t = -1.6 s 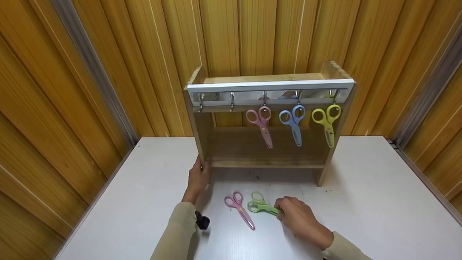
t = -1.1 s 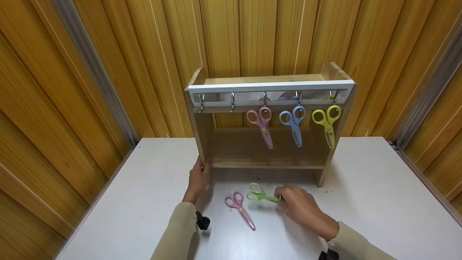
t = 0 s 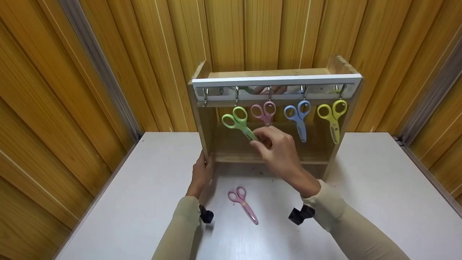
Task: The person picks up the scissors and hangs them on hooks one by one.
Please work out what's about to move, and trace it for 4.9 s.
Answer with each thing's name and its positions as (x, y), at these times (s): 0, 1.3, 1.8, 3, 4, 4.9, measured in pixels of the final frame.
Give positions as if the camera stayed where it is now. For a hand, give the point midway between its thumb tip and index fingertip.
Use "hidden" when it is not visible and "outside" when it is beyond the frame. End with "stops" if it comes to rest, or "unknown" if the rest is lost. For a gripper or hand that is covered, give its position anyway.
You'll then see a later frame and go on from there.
right hand: (255, 142) (249, 139) (245, 141) (246, 145) (253, 191) (255, 214)

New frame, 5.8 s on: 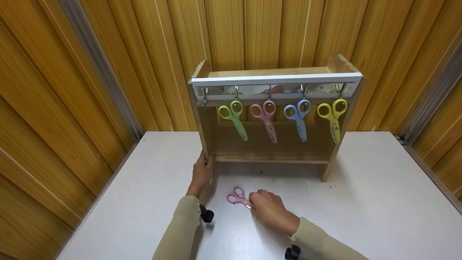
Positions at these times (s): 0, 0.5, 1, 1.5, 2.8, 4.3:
pink scissors: (243, 201) (244, 200) (244, 200) (244, 200) (240, 171) (209, 122)
right hand: (257, 211) (258, 208) (259, 208) (258, 208) (252, 178) (219, 136)

